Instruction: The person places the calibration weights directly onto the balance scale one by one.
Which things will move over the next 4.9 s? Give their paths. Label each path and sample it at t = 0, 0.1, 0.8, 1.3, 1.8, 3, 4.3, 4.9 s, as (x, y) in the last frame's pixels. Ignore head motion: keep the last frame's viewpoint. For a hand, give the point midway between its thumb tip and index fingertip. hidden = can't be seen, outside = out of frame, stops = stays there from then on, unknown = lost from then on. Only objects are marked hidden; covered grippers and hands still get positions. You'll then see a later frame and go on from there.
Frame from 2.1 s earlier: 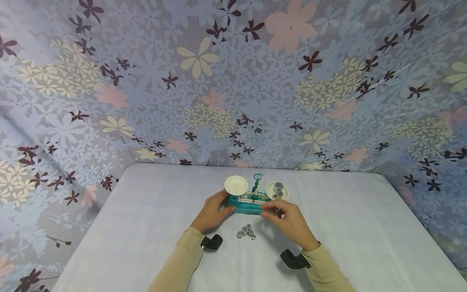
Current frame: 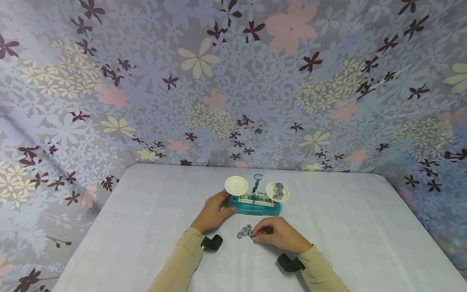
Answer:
small silver calibration weight: (253, 238) (253, 238) (253, 238) (253, 238) (254, 235) (265, 214) (272, 196) (273, 192)
right hand: (259, 235) (259, 235) (259, 235) (260, 234) (261, 231) (271, 213) (279, 194) (281, 190)

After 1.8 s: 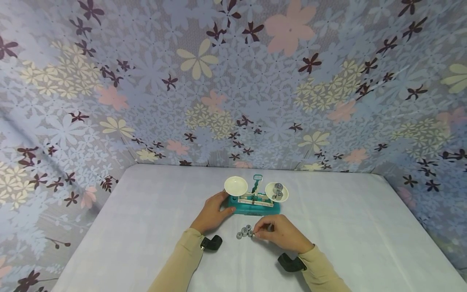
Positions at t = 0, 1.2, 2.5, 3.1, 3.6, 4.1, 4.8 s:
small silver calibration weight: (253, 235) (264, 214) (272, 197) (273, 192) stops
right hand: (260, 231) (270, 213) (278, 195) (280, 191) stops

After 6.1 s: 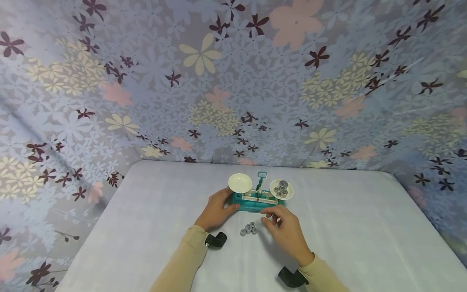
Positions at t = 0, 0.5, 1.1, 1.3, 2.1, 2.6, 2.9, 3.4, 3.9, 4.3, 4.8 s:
small silver calibration weight: (254, 230) (254, 230) (254, 230) (254, 231) (254, 231) (254, 230) (255, 229) (256, 222) (256, 216) (254, 211) (251, 204)
right hand: (267, 214) (261, 221) (260, 226) (260, 227) (260, 229) (261, 227) (263, 225) (263, 219) (263, 213) (261, 208) (258, 202)

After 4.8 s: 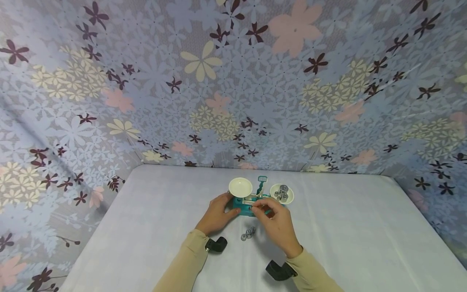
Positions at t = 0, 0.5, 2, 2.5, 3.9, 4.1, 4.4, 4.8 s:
small silver calibration weight: (251, 208) (247, 201) (237, 188) stops
right hand: (258, 206) (254, 199) (244, 185) (242, 183) (240, 184) (241, 184) stops

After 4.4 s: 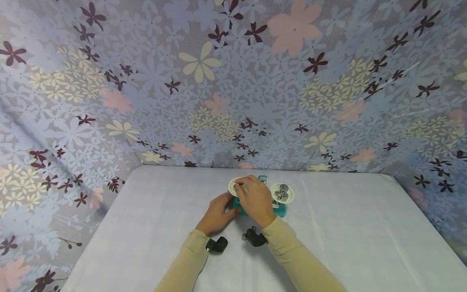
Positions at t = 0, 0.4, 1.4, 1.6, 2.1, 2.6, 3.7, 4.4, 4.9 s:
right hand: (241, 183) (244, 185) (252, 202) (254, 206) (258, 212) (261, 215) (261, 222) (261, 225) (260, 227)

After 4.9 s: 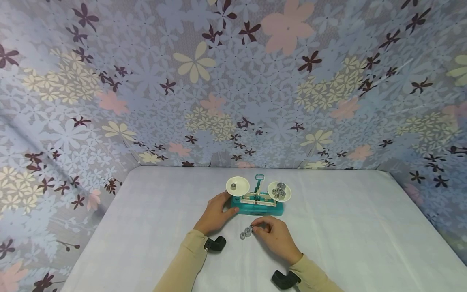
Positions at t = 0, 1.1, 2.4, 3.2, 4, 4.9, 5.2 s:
small silver calibration weight: (252, 228) (252, 226) (249, 211) (244, 199) (241, 190) (238, 186) (238, 186)
right hand: (258, 225) (259, 222) (255, 208) (251, 197) (247, 188) (244, 183) (244, 182)

